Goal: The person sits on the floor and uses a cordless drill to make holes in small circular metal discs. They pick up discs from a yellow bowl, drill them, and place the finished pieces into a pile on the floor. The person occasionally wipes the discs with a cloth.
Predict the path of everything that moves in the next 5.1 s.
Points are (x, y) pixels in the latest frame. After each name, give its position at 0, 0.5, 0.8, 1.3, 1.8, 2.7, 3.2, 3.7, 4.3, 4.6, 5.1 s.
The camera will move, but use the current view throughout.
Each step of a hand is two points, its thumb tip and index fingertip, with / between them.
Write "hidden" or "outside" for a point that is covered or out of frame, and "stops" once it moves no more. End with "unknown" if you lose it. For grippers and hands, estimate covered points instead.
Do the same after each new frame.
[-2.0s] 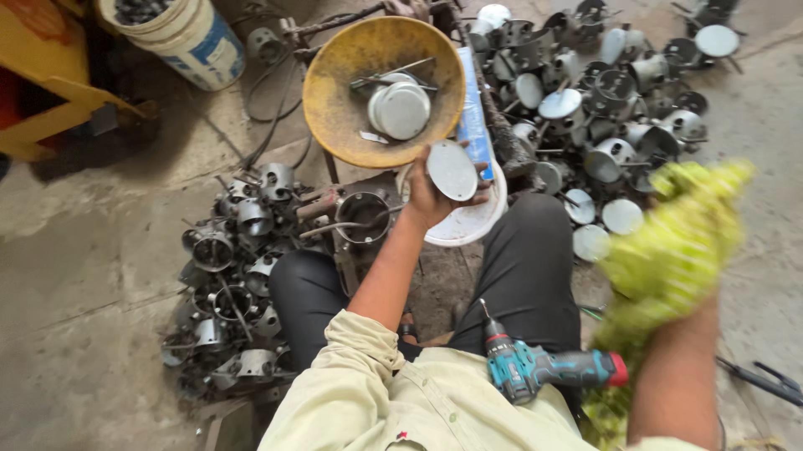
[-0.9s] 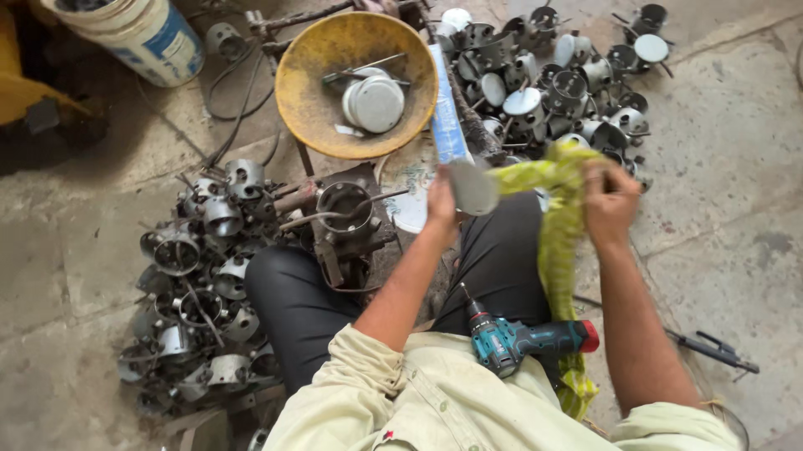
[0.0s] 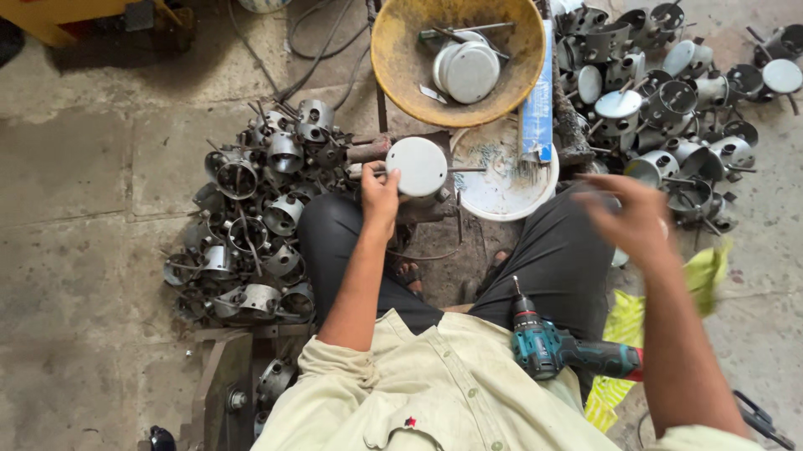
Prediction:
round metal disc with holes: (415, 167) (421, 182) (419, 174) (424, 176) (431, 168) stops
teal cordless drill: (548, 347) (548, 347) (548, 347) (548, 347) (552, 347) (629, 292) (586, 268) (568, 278) stops
small screw: hidden hidden hidden hidden hidden (512, 182) (512, 192) (512, 207) (502, 206) (502, 207) (499, 212)
left hand: (396, 174)/(390, 167) (405, 161)/(401, 153) (403, 160)/(396, 150) (405, 168)/(397, 152) (502, 197)/(511, 180) (516, 173)/(511, 169) (506, 208)/(498, 202) (505, 212)/(502, 203) (495, 211)/(497, 202) (493, 213)/(496, 203) (491, 216)/(495, 206)
right hand: (585, 205)/(593, 182) (429, 211)/(435, 154) (419, 215)/(439, 150) (466, 189)/(491, 131) (589, 401)/(562, 312) (577, 285)/(580, 261) (552, 290)/(552, 268) (533, 301)/(534, 274) (535, 300)/(538, 263) (535, 301)/(535, 265) (536, 302)/(536, 270)

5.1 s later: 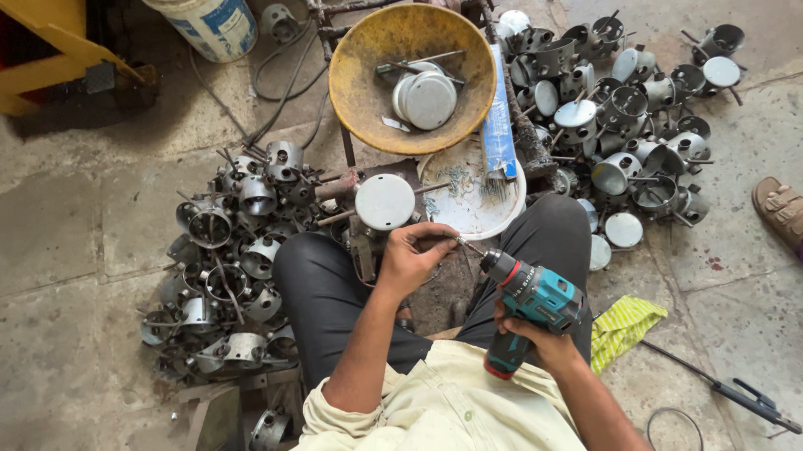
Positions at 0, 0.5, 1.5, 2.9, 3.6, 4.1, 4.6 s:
round metal disc with holes: (385, 202) (385, 202) (399, 200) (410, 217) (409, 218) (408, 202) (408, 201)
teal cordless drill: (540, 297) (535, 294) (537, 257) (455, 240) (441, 215) (426, 172) (407, 149)
small screw: (459, 239) (460, 250) (470, 211) (404, 200) (396, 198) hidden hidden
left hand: (451, 244)/(455, 234) (454, 253)/(454, 236) (414, 232)/(373, 172) (420, 251)/(384, 193) (420, 247)/(383, 192) (418, 237)/(377, 182) (419, 231)/(379, 184)
right hand: (506, 326)/(503, 292) (515, 326)/(501, 298) (511, 291)/(509, 258) (456, 271)/(462, 260) (454, 243)/(457, 223) (447, 199)/(442, 182) (439, 174)/(433, 164)

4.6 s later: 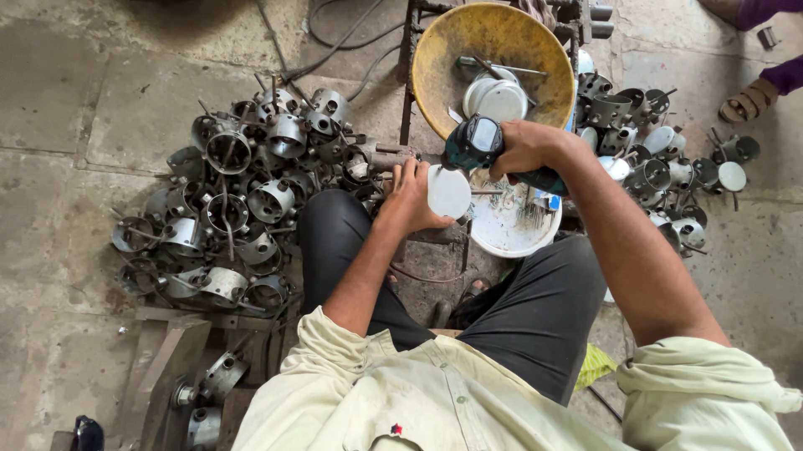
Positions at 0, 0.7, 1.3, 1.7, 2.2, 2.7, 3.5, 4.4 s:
teal cordless drill: (477, 143) (470, 139) (474, 134) (603, 251) (617, 314) (600, 326) (580, 319) (582, 319)
small screw: hidden hidden hidden hidden hidden (557, 245) (529, 242) (527, 245)
left hand: (448, 226)/(426, 166) (449, 226)/(427, 165) (449, 226)/(425, 164) (471, 223)/(456, 175) (504, 212)/(505, 211) (545, 231)/(551, 223) (521, 233)/(523, 232) (522, 234)/(525, 235)
right hand: (498, 179)/(492, 166) (499, 171)/(492, 162) (503, 168)/(500, 155) (575, 283)/(583, 245) (584, 333)/(592, 313) (565, 341)/(574, 314) (541, 346)/(542, 304) (546, 347)/(539, 300)

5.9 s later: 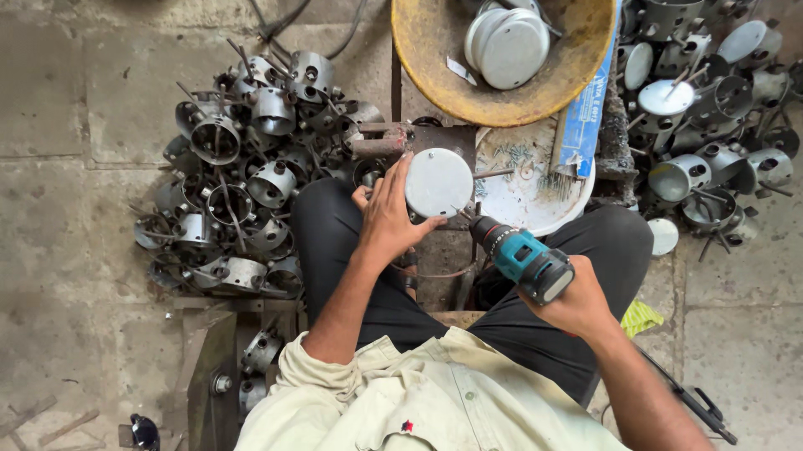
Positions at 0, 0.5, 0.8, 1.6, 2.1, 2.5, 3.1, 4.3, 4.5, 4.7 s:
round metal disc with holes: (438, 183) (441, 184) (441, 184) (441, 187) (439, 186) (437, 184) (432, 138) (432, 159) stops
teal cordless drill: (527, 259) (527, 260) (526, 258) (494, 216) (484, 210) (485, 204) (440, 177) (453, 187) (451, 191) (458, 192)
left hand: (443, 225)/(406, 154) (446, 226)/(414, 162) (446, 226)/(415, 163) (444, 228)/(415, 166) (444, 227)/(413, 165) (445, 224)/(412, 164) (434, 195)/(413, 134) (438, 207)/(412, 141) stops
right hand: (520, 291)/(532, 281) (539, 288)/(521, 252) (548, 287)/(518, 240) (536, 237)/(531, 218) (520, 231)/(524, 197) (520, 223)/(526, 200) (490, 223)/(498, 206) (501, 204)/(499, 179) stops

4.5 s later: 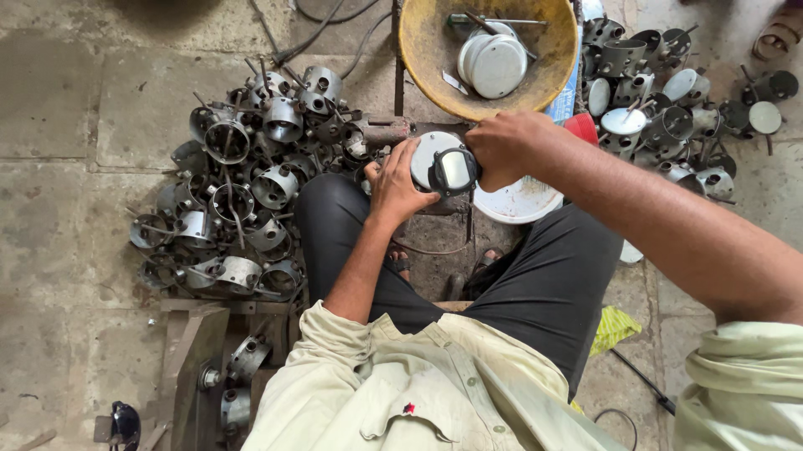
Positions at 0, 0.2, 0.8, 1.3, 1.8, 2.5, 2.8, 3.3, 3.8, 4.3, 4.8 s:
teal cordless drill: (454, 170) (460, 172) (451, 171) (528, 113) (496, 137) (499, 132) (482, 123) (459, 106) (452, 95) (454, 93) (566, 301)
left hand: (437, 199)/(416, 139) (438, 195)/(415, 138) (436, 196)/(415, 139) (434, 169)/(410, 129) (441, 161)/(428, 130) (441, 158)/(431, 127) (441, 158)/(434, 124) (441, 159)/(430, 128) (439, 157)/(429, 126) (437, 153)/(428, 124) (453, 190)/(419, 120)
right hand: (497, 177)/(497, 162) (499, 177)/(496, 162) (494, 178)/(486, 161) (535, 156)/(527, 123) (492, 169)/(495, 159) (496, 167)/(492, 156) (497, 154)/(489, 132) (495, 127)/(496, 125) (491, 124)/(489, 124) (489, 125)/(491, 123) (586, 321)/(566, 287)

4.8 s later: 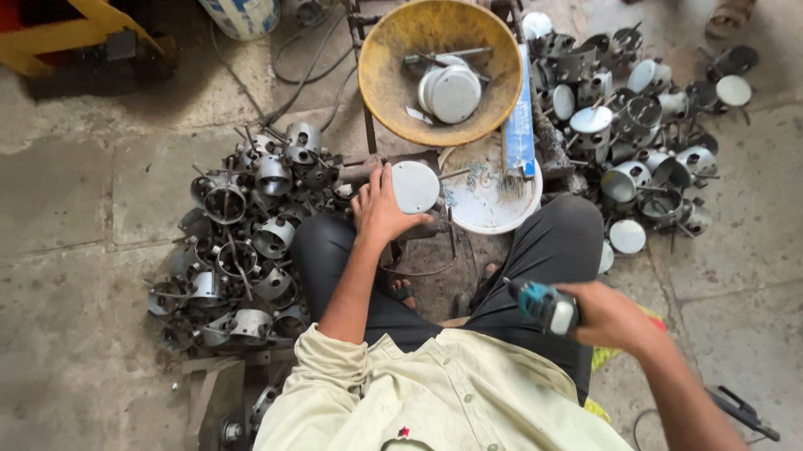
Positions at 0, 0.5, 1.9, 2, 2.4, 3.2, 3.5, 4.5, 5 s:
round metal disc with holes: (414, 187) (408, 189) (410, 189) (411, 190) (411, 190) (510, 141) (656, 97) hidden hidden
teal cordless drill: (548, 308) (514, 207) (413, 140) (413, 140) (405, 139) (560, 338) (578, 344) (527, 359) (527, 359)
cylindrical metal housing with rods: hidden hidden hidden hidden hidden (509, 147) (651, 103) hidden hidden
left hand: (427, 220)/(385, 163) (427, 216)/(381, 165) (427, 219)/(385, 166) (427, 218)/(385, 167) (428, 216)/(385, 167) (515, 179)/(494, 119) (636, 135)/(663, 53) (261, 292)/(243, 293) (275, 282)/(261, 281)
right hand: (570, 325)/(546, 295) (487, 233)/(490, 214) (442, 176)/(436, 161) (442, 174)/(438, 161) (430, 172)/(426, 154) (563, 354)/(568, 301) (573, 361)/(578, 303) (566, 343)/(536, 315) (573, 356)/(570, 323)

